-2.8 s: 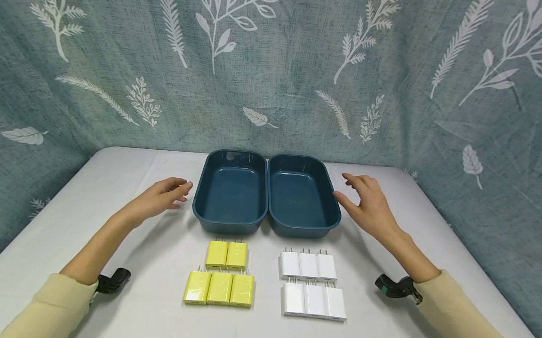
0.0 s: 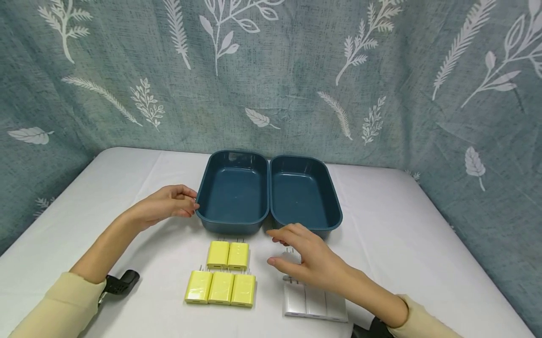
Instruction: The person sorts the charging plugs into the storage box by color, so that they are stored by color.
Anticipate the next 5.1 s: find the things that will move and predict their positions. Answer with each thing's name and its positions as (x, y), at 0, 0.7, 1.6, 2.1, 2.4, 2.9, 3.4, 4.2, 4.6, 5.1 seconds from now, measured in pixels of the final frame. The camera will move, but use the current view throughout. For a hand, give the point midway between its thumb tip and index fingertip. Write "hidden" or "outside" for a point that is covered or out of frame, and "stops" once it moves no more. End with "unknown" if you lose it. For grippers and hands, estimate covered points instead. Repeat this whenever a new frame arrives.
yellow charging plug: (239, 255) (239, 255) (239, 255) (239, 256) (240, 255) (245, 252) (247, 244) (246, 214) (241, 206) (233, 203)
right hand: (274, 245) (258, 255) (250, 253) (250, 253) (251, 254) (257, 250) (259, 244) (259, 215) (255, 206) (246, 202)

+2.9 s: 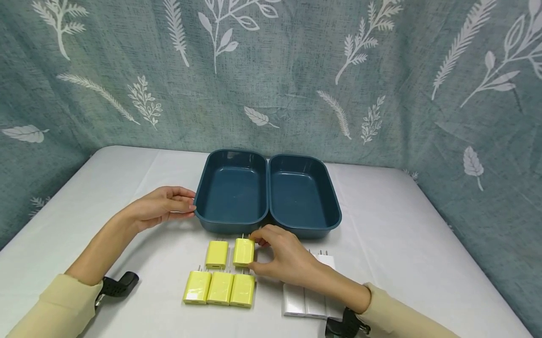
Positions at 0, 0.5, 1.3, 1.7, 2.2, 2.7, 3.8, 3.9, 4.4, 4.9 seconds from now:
yellow charging plug: (244, 252) (246, 244) (245, 213) (240, 206) (232, 202) (225, 204) (215, 209) stops
right hand: (256, 250) (259, 244) (259, 215) (254, 206) (245, 202) (237, 204) (226, 208) (225, 207) (222, 203) (224, 199)

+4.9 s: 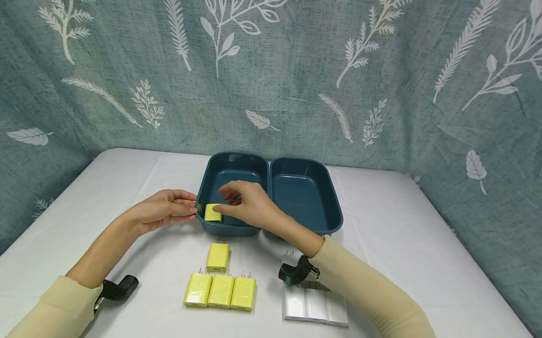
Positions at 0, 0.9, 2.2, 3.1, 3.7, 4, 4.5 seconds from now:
right hand: (225, 201) (232, 237) (233, 254) (231, 255) (233, 253) stops

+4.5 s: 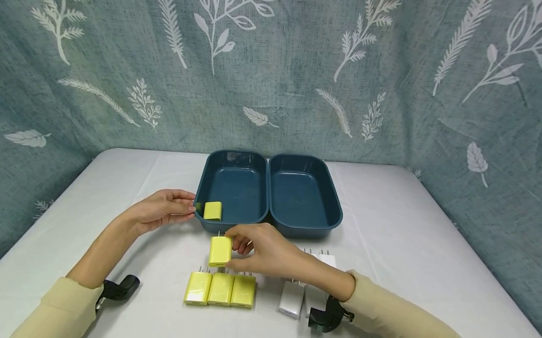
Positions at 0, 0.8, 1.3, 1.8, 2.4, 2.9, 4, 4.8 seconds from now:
yellow charging plug: (220, 251) (228, 241) (235, 216) (232, 201) (231, 207) (230, 211) stops
right hand: (234, 248) (242, 240) (249, 215) (246, 201) (244, 206) (241, 209) (242, 203) (257, 239)

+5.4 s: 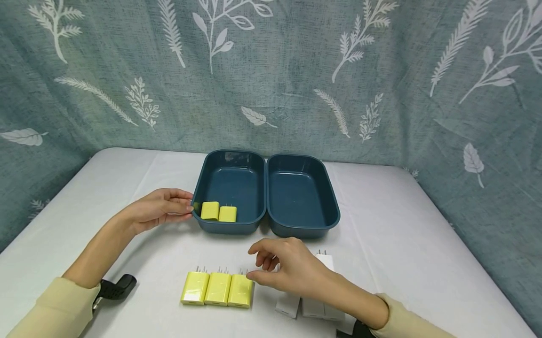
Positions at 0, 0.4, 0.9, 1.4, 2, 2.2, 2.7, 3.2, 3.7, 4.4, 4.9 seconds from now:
yellow charging plug: (240, 290) (240, 290) (240, 290) (240, 290) (240, 290) (240, 290) (242, 289) (244, 286) (245, 280) (250, 262) (254, 236)
right hand: (257, 263) (256, 280) (255, 289) (254, 288) (251, 289) (251, 289) (254, 289) (257, 284) (257, 280) (263, 262) (266, 237)

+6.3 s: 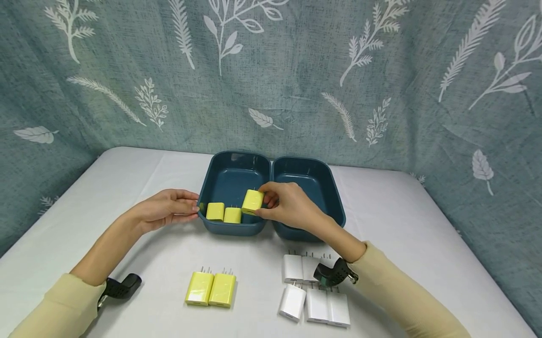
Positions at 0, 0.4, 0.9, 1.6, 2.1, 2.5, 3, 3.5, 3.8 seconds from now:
yellow charging plug: (252, 202) (251, 203) (249, 215) stops
right hand: (264, 203) (262, 203) (260, 208) (260, 208) (254, 222) (248, 240) (247, 270) (245, 283) (242, 288)

